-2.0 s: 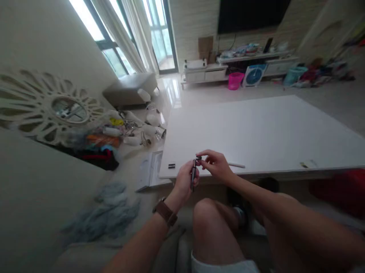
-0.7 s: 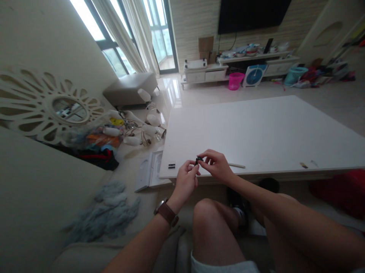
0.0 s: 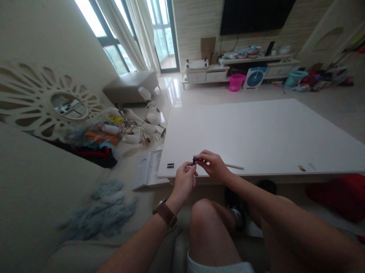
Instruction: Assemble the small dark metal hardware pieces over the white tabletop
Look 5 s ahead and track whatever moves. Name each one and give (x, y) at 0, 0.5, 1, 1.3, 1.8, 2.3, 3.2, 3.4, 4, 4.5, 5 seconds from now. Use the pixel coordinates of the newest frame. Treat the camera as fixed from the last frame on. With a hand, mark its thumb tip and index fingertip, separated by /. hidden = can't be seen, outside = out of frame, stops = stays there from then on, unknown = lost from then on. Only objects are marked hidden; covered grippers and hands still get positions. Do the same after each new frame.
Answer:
silver and black razor handle: (193, 164) (190, 164) (187, 164) stops
razor blade cartridge: (196, 159) (191, 160) (189, 159) (189, 160) (189, 161) (189, 159) (188, 159) (188, 159) (190, 160) (190, 159) (197, 151)
right hand: (196, 162)/(191, 159) (193, 162)/(187, 160) (190, 161)/(187, 162) (190, 162)/(188, 164) (190, 163)/(191, 166) (191, 161)/(190, 160) (190, 161)/(190, 161) (190, 162)/(190, 163) (191, 163)/(189, 163) (191, 163)/(191, 162) (197, 153)/(197, 155)

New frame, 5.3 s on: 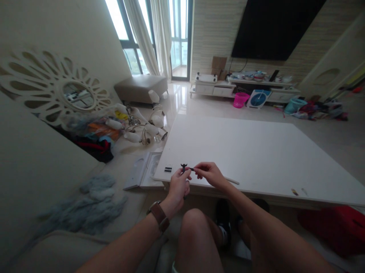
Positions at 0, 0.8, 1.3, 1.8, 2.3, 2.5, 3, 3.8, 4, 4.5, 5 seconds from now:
silver and black razor handle: (184, 169) (198, 172) (216, 163) (218, 164) (219, 165) (220, 166) (218, 162) (218, 165) (213, 168) (207, 170) (209, 178)
razor blade cartridge: (192, 169) (205, 191) (205, 190) (205, 193) (205, 193) (205, 193) (205, 193) (205, 194) (205, 195) (204, 194) (200, 177)
pale toothbrush: (228, 179) (228, 179) (228, 179) (228, 179) (228, 179) (228, 179) (223, 179) (228, 172) (223, 175) (218, 176) (226, 176)
left hand: (192, 168)/(190, 170) (204, 186)/(202, 188) (205, 186)/(202, 187) (207, 189)/(206, 188) (207, 190)/(208, 188) (207, 190)/(208, 188) (207, 190)/(208, 188) (208, 190)/(208, 189) (208, 191)/(208, 189) (207, 191)/(207, 188) (203, 181)/(198, 178)
right hand: (194, 170)/(193, 170) (202, 157)/(202, 157) (220, 155)/(223, 155) unknown

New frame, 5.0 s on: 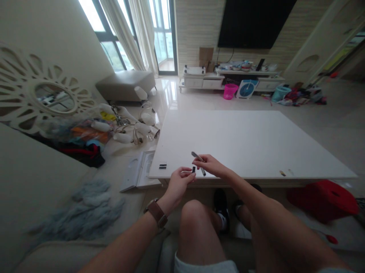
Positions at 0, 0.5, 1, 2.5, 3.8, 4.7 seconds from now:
pale toothbrush: (202, 160) (202, 168) (208, 168) (208, 170) (212, 169) (215, 166)
left hand: (197, 174)/(192, 171) (189, 167)/(187, 163) (193, 167)/(190, 166) (191, 168)/(188, 167) (192, 170)/(190, 169) (192, 171)/(191, 169)
right hand: (194, 161)/(194, 165) (195, 167)/(194, 168) (198, 168)/(198, 165) (194, 167)/(196, 174) (197, 164)/(201, 173) (198, 162)/(203, 171)

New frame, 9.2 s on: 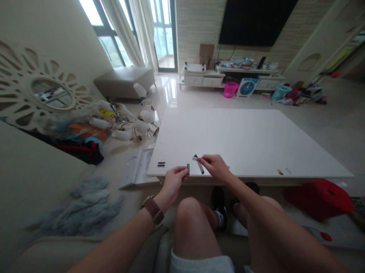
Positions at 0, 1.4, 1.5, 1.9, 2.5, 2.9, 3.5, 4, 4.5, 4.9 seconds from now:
pale toothbrush: (210, 163) (206, 173) (206, 170) (206, 170) (206, 171) (206, 170) (207, 167) (209, 164) (208, 165) (205, 168)
right hand: (197, 160)/(202, 168) (193, 175)/(200, 180) (195, 172)/(200, 178) (194, 172)/(198, 178) (193, 174)/(200, 180) (193, 171)/(198, 177) (194, 164)/(199, 172) (195, 163)/(201, 171) (195, 162)/(201, 171) (192, 167)/(198, 174)

